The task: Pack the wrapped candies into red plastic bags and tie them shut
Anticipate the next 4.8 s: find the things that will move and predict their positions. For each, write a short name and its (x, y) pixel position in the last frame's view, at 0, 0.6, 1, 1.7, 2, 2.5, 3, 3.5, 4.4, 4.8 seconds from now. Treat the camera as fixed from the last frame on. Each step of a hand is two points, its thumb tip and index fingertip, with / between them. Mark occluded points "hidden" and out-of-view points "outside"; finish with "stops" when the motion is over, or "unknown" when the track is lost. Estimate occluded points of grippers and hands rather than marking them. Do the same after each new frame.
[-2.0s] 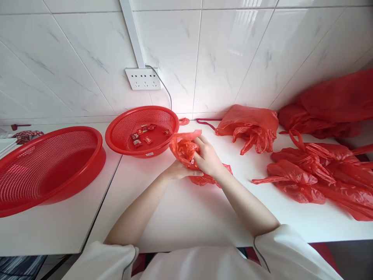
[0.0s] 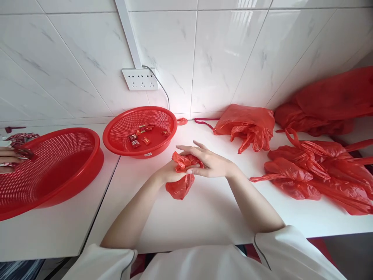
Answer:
red plastic bag: (181, 177) (176, 181) (178, 179) (181, 160) (185, 167) (182, 164) (180, 167) (179, 164) (194, 161) (195, 162)
left hand: (199, 170)/(203, 165) (188, 154)/(177, 172) (189, 154)/(174, 169) (185, 150)/(186, 139) (186, 162)/(191, 149) (180, 154)/(183, 153) (183, 154)/(184, 150) (178, 147)/(188, 148) (182, 153)/(183, 159) (181, 152)/(181, 145)
right hand: (188, 171)/(176, 150) (198, 161)/(201, 163) (194, 160)/(202, 162) (192, 151)/(196, 160) (192, 162)/(183, 142) (189, 161)/(181, 141) (188, 157)/(188, 156) (195, 159)/(190, 145) (219, 156)/(230, 163) (197, 174)/(191, 157)

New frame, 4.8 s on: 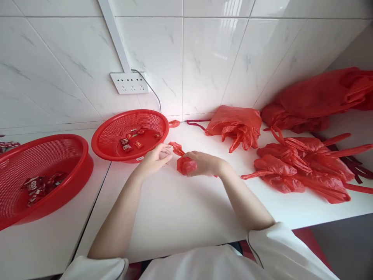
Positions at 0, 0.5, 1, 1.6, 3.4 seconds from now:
red plastic bag: (186, 164) (252, 130) (298, 142) (296, 150) (296, 150)
left hand: (172, 155)/(173, 148) (176, 157)/(176, 155) (176, 157)/(177, 156) (177, 160)/(178, 160) (114, 132)/(136, 132)
right hand: (190, 176)/(184, 159) (255, 138)/(256, 123) (281, 140)/(279, 139) (215, 141)/(215, 135) (203, 152)/(206, 159)

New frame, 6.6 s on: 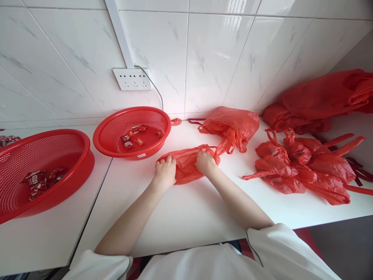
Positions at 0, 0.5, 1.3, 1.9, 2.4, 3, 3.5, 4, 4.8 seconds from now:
red plastic bag: (188, 164) (182, 165) (173, 165) (171, 172) stops
red plastic colander basket: (132, 133) (132, 133) (132, 133) (132, 121) (152, 115) (163, 115) (163, 119) (147, 113) (154, 114)
red wrapped candy: hidden hidden hidden hidden hidden hidden (179, 154) (180, 158) (182, 165)
left hand: (174, 177)/(175, 160) (173, 174)/(166, 167) (118, 148)/(111, 157) (114, 147)/(114, 145) (127, 145)/(130, 140) (134, 145)/(135, 143) (138, 146)/(137, 143) (127, 143)/(126, 137) (130, 145)/(132, 139)

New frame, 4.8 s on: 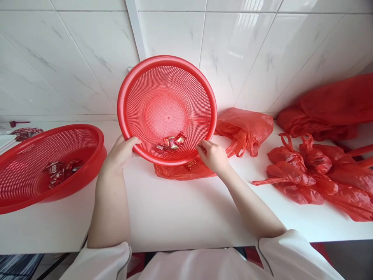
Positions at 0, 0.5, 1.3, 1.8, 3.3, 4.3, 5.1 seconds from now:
red plastic colander basket: (167, 111) (196, 121) (156, 99) (167, 100) (158, 104) (179, 116) (157, 105)
red and white wrapped candy: hidden (186, 156) (197, 159) (183, 170) stops
red and gold wrapped candy: hidden hidden (173, 141) (173, 141) (194, 157) hidden hidden
red wrapped candy: hidden hidden hidden hidden (180, 139) (186, 162) (190, 163)
left hand: (141, 141)/(143, 136) (161, 145)/(161, 142) (138, 136)/(134, 128) (143, 138)/(143, 131) (135, 138)/(131, 130) (147, 142)/(146, 137) (136, 138)/(133, 131)
right hand: (198, 148)/(198, 150) (185, 160)/(180, 152) (193, 155)/(193, 152) (191, 166)/(191, 171) (197, 152)/(193, 151) (186, 174)/(179, 159) (190, 165)/(182, 157)

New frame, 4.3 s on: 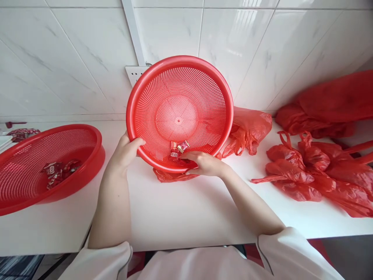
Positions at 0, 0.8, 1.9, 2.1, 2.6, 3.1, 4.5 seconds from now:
red plastic colander basket: (179, 115) (157, 104) (154, 105) (152, 104) (177, 114) hidden (159, 110)
red and white wrapped candy: (174, 155) (174, 155) (188, 157) (181, 163) hidden hidden hidden
dark red wrapped candy: (184, 145) (184, 145) (184, 145) (184, 145) (186, 149) (190, 154) hidden
orange-red wrapped candy: (174, 145) (174, 145) (174, 145) (174, 145) (174, 145) (174, 145) (190, 160)
left hand: (146, 142)/(145, 136) (135, 137)/(132, 131) (131, 137)/(128, 130) (128, 137)/(125, 130) (143, 141)/(143, 136) unknown
right hand: (186, 173)/(179, 159) (190, 164)/(182, 156) (190, 156)/(186, 151) (186, 159)/(184, 156) (187, 156)/(187, 145) (193, 157)/(184, 156) (198, 156)/(188, 157)

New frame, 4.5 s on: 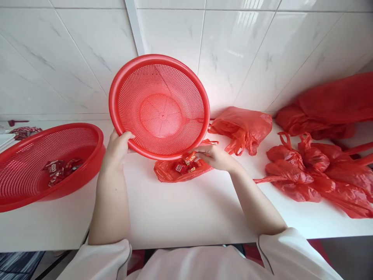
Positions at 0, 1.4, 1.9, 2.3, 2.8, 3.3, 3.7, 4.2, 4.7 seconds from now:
red plastic bag: (183, 168) (183, 168) (183, 168) (183, 168) (183, 168) (183, 168) (183, 168) (186, 164) (209, 152)
red plastic colander basket: (160, 109) (236, 52) (188, 69) (118, 123) (40, 184) (39, 190) (33, 172) stops
red plastic colander basket: (50, 166) (93, 136) (136, 129) (163, 124) (149, 130) (149, 129) (149, 130) (152, 127) (152, 127)
left hand: (135, 136)/(133, 127) (125, 144)/(128, 132) unknown
right hand: (198, 155)/(188, 156) (253, 124)/(264, 115) (230, 133)/(238, 124) unknown

